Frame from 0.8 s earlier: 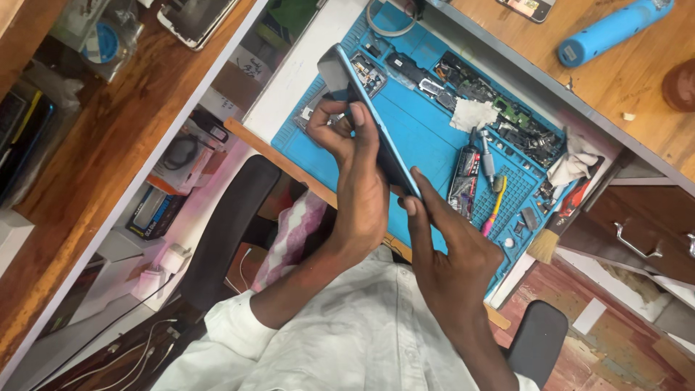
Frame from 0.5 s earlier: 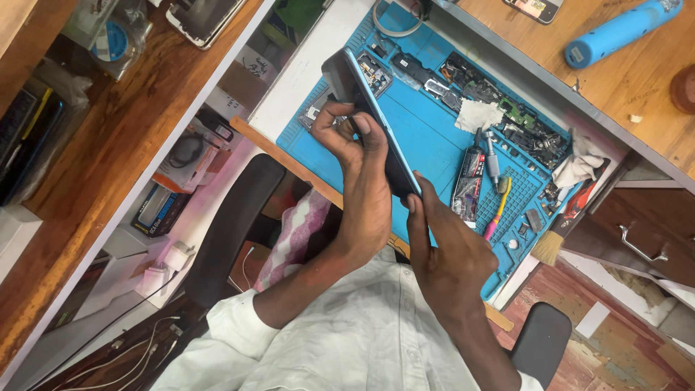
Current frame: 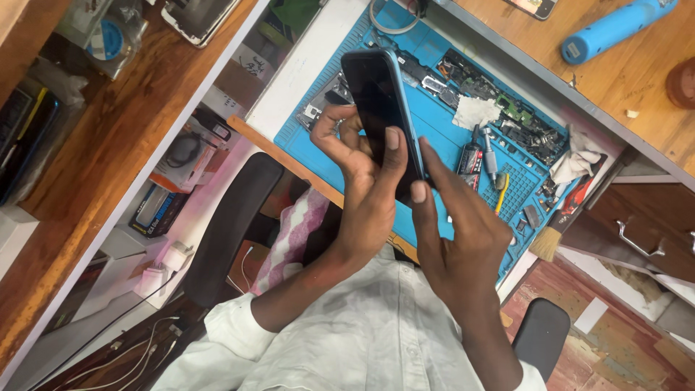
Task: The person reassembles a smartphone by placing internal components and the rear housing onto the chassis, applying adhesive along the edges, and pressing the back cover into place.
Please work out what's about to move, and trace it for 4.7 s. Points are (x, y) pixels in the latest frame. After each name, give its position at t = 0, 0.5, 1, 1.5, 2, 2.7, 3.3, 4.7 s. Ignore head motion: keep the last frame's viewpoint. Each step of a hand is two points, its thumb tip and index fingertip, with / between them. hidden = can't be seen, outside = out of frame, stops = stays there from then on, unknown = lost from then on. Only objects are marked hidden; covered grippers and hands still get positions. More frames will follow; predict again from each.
blue-edged smartphone with open back: (382, 117) (393, 127) (447, 142) (438, 180) (429, 200) (427, 210) (449, 164) (435, 175)
left hand: (393, 134)/(359, 107) (398, 144)/(364, 115) (413, 170)/(377, 91) (436, 197)/(440, 100) (418, 190)/(414, 159) (415, 205)/(424, 150) (407, 170)/(411, 154) (420, 152)/(405, 151)
right hand: (412, 185)/(428, 143) (416, 160)/(429, 131) (479, 158)/(450, 167) (455, 170)/(419, 169) (435, 182)/(409, 197) (428, 185)/(393, 193) (477, 160)/(443, 163) (436, 184)/(434, 164)

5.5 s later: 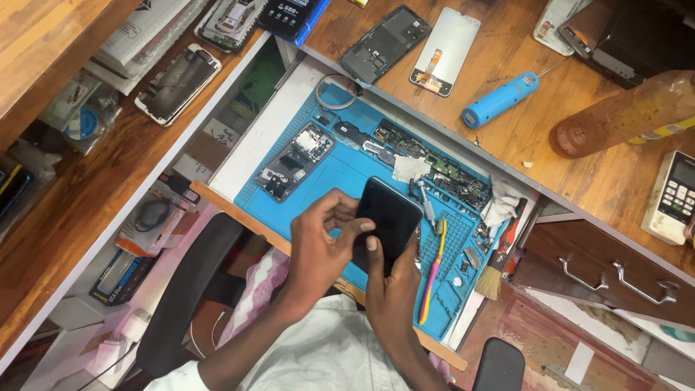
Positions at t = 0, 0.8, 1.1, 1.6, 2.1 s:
blue-edged smartphone with open back: (384, 226) (396, 185) (321, 207) (288, 199) (277, 194)
black and red glue tube: (399, 214) (399, 214) (399, 214) (399, 221) (366, 185)
left hand: (370, 218)/(359, 213) (402, 215)/(341, 136) (315, 160)/(330, 139) (277, 157)/(295, 137) (267, 153)/(296, 150)
right hand: (374, 240)/(407, 214) (374, 212)/(393, 195) (329, 266)/(330, 211) (396, 229)/(417, 203) (375, 186)/(382, 164)

